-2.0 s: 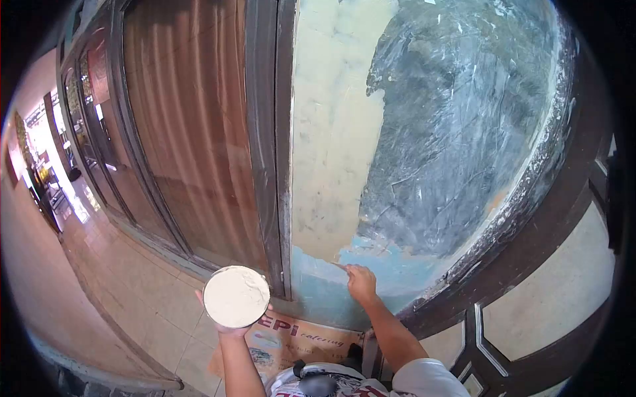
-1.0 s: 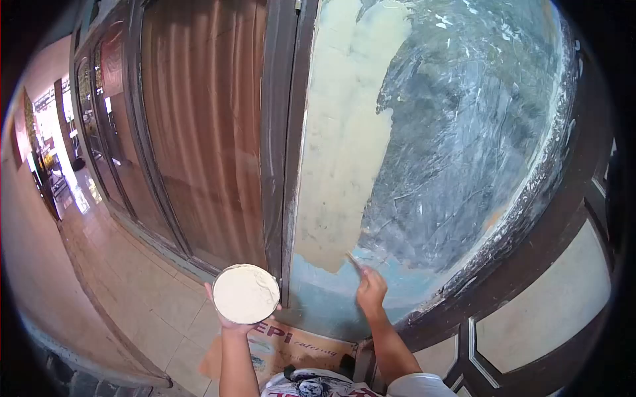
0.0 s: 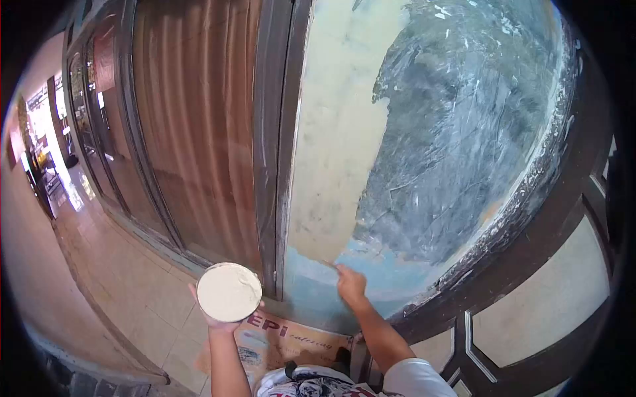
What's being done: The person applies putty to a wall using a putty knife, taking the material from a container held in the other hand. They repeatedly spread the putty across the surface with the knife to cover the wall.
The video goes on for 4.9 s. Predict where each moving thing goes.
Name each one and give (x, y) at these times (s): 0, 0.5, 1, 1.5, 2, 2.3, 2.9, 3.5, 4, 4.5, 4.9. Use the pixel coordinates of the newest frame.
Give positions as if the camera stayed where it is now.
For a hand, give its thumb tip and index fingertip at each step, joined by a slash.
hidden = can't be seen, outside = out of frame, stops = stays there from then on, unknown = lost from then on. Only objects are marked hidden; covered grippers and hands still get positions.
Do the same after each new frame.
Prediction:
round container of cream putty: (230, 292) (222, 294) (230, 290) (236, 293) (241, 291) (248, 284) (280, 268) (284, 272) (278, 288) stops
red flat putty knife: (333, 266) (349, 249) (358, 253) (342, 267) (339, 270) (356, 230) (336, 250) (326, 258) (354, 246) (352, 255) (348, 259)
left hand: (187, 285)/(226, 267) (181, 288)/(217, 267) (189, 282)/(229, 264) (196, 283)/(235, 266) (199, 283)/(240, 266) (208, 273)/(254, 261) (233, 244)/(296, 241) (236, 249)/(296, 244) (234, 268)/(289, 264) stops
right hand: (340, 273)/(339, 266) (356, 256)/(353, 250) (365, 261)/(364, 256) (351, 271)/(348, 266) (350, 272)/(349, 266) (372, 240)/(369, 232) (348, 275)/(334, 267) (340, 283)/(325, 274) (367, 258)/(360, 250) (362, 259)/(362, 254) (357, 264)/(355, 256)

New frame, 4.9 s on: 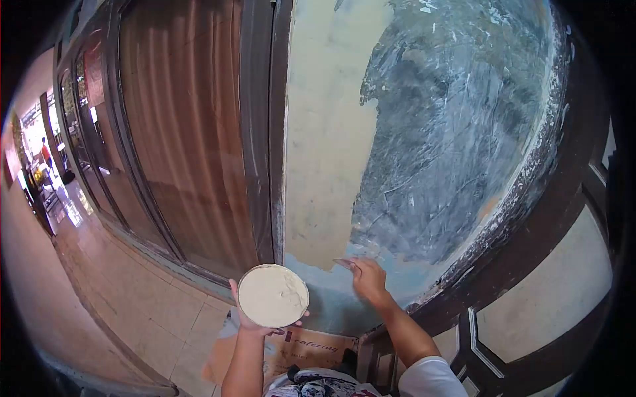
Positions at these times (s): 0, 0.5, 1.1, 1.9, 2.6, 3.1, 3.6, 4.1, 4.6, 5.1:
round container of cream putty: (273, 296) (265, 298) (252, 301) (251, 299) (253, 299) (242, 303) (240, 297) (236, 301) (269, 292) (279, 292)
red flat putty knife: (347, 263) (362, 236) (342, 267) (362, 237) (345, 258) (357, 236) (367, 226) (369, 226) (346, 257) (344, 264)
left hand: (227, 280)/(285, 271) (217, 283)/(275, 272) (206, 289)/(261, 276) (205, 284)/(261, 272) (209, 282)/(264, 274) (198, 290)/(249, 275) (194, 286)/(244, 269) (190, 292)/(238, 273) (214, 271)/(276, 258) (221, 262)/(290, 251)
right hand: (356, 267)/(353, 260) (370, 245)/(369, 240) (349, 268)/(347, 264) (372, 247)/(370, 240) (351, 259)/(348, 254) (367, 243)/(364, 238) (379, 231)/(376, 225) (382, 231)/(381, 224) (367, 278)/(353, 271) (358, 292)/(347, 285)

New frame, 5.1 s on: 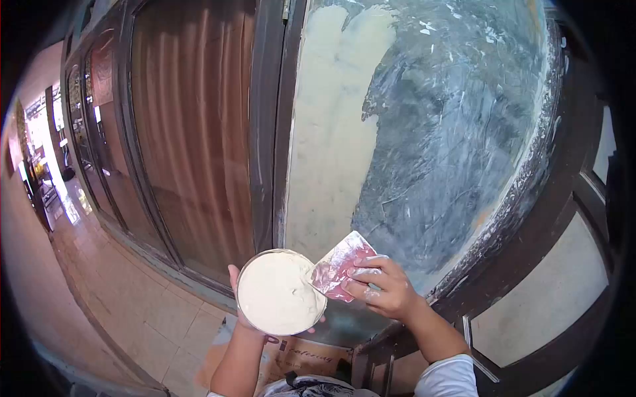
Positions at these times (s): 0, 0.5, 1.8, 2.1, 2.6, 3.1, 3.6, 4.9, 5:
round container of cream putty: (281, 293) (288, 294) (269, 302) (268, 299) (258, 302) (256, 305) (250, 307) (247, 304) (251, 301)
red flat putty knife: (344, 267) (345, 267) (370, 238) (373, 228) (363, 248) (354, 263) (358, 254) (355, 261) (378, 229)
left hand: (226, 263)/(293, 254) (234, 265)/(301, 259) (219, 285)/(278, 271) (222, 282)/(277, 273) (207, 289)/(263, 268) (206, 292)/(266, 280) (204, 293)/(251, 281) (201, 291)/(253, 273) (203, 287)/(257, 268)
right hand: (356, 294)/(346, 286) (358, 295)/(347, 286) (380, 239)/(380, 233) (383, 227)/(384, 221) (374, 244)/(374, 239) (365, 257)/(364, 253) (368, 255)/(368, 252) (367, 255)/(371, 252) (388, 228)/(390, 225)

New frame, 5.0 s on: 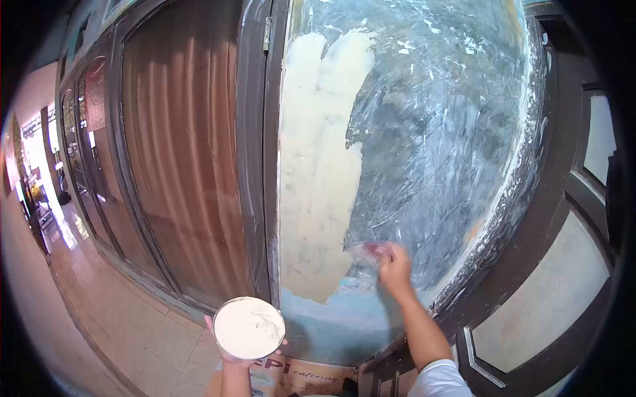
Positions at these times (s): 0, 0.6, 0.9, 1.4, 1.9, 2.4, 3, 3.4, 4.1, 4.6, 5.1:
round container of cream putty: (248, 329) (269, 299) (270, 297) (281, 299) (265, 315) (247, 317) (245, 317) (242, 323) (240, 330) (245, 332) (248, 325)
red flat putty knife: (370, 252) (343, 274) (342, 276) (340, 277) (371, 233) (362, 244) (372, 226) (373, 221) (351, 266) (366, 229) (388, 213)
left hand: (202, 316)/(253, 297) (208, 284)/(277, 263) (208, 281)/(271, 260) (221, 278)/(289, 262) (210, 298)/(274, 282) (197, 305)/(253, 288) (196, 307)/(251, 290) (192, 315)/(245, 294) (192, 324)/(242, 303) (199, 328)/(248, 305) (201, 322)/(253, 299)
right hand: (380, 251)/(382, 247) (358, 303)/(348, 294) (354, 305)/(346, 295) (357, 305)/(345, 296) (384, 230)/(384, 225) (371, 238)/(372, 235) (380, 226)/(379, 221) (377, 224)/(379, 220) (352, 263)/(358, 256) (363, 230)/(372, 223) (385, 211)/(396, 206)

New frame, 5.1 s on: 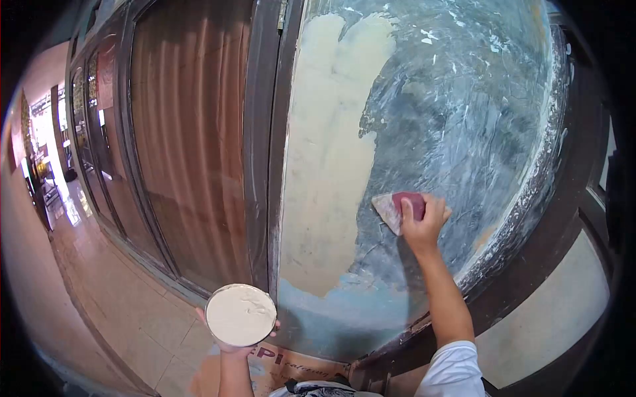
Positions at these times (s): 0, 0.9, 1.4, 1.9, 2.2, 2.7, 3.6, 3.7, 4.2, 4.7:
round container of cream putty: (240, 316) (242, 315) (240, 319) (239, 318) (239, 319) (236, 321) (281, 305) (289, 305) (283, 301) (292, 298)
red flat putty knife: (397, 210) (354, 267) (359, 241) (390, 204) (354, 262) (362, 232) (338, 277) (334, 285) (355, 291) (350, 286)
left hand: (193, 308)/(249, 289) (194, 308)/(249, 289) (196, 309)/(241, 292) (192, 312)/(242, 290) (192, 312)/(237, 289) (191, 312)/(235, 292) (236, 284)/(292, 277) (247, 280)/(303, 276) (243, 277)/(298, 277) (247, 268)/(311, 274)
right hand: (395, 208)/(407, 203) (359, 257)/(367, 255) (358, 244)/(365, 238) (392, 196)/(402, 195) (352, 262)/(361, 254) (360, 231)/(371, 227) (330, 258)/(332, 261) (323, 266)/(325, 271) (360, 288)/(364, 283) (366, 302)/(349, 294)

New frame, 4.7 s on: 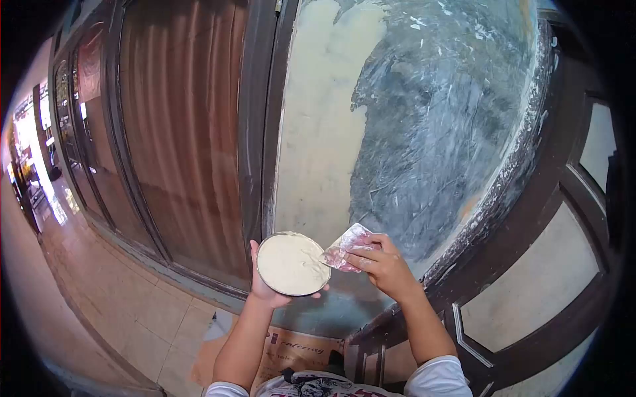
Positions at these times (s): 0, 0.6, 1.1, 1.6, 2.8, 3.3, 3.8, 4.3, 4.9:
round container of cream putty: (293, 264) (308, 273) (327, 284) (296, 282) (278, 274) (279, 278) (275, 277) (275, 276) (271, 279)
red flat putty knife: (348, 249) (354, 255) (370, 246) (378, 190) (370, 197) (351, 227) (357, 205) (381, 175) (360, 203)
left hand: (248, 238)/(310, 240) (261, 247)/(325, 248) (277, 264)/(338, 255) (247, 272)/(301, 251) (235, 267)/(280, 247) (236, 273)/(281, 251) (230, 271)/(276, 248) (231, 268)/(278, 247) (225, 272)/(270, 249)
right hand: (364, 265)/(348, 257) (370, 271)/(356, 262) (385, 255)/(377, 246) (378, 187)/(389, 174) (365, 198)/(377, 188) (352, 226)/(360, 213) (356, 209)/(364, 197) (372, 174)/(383, 171) (357, 203)/(366, 197)

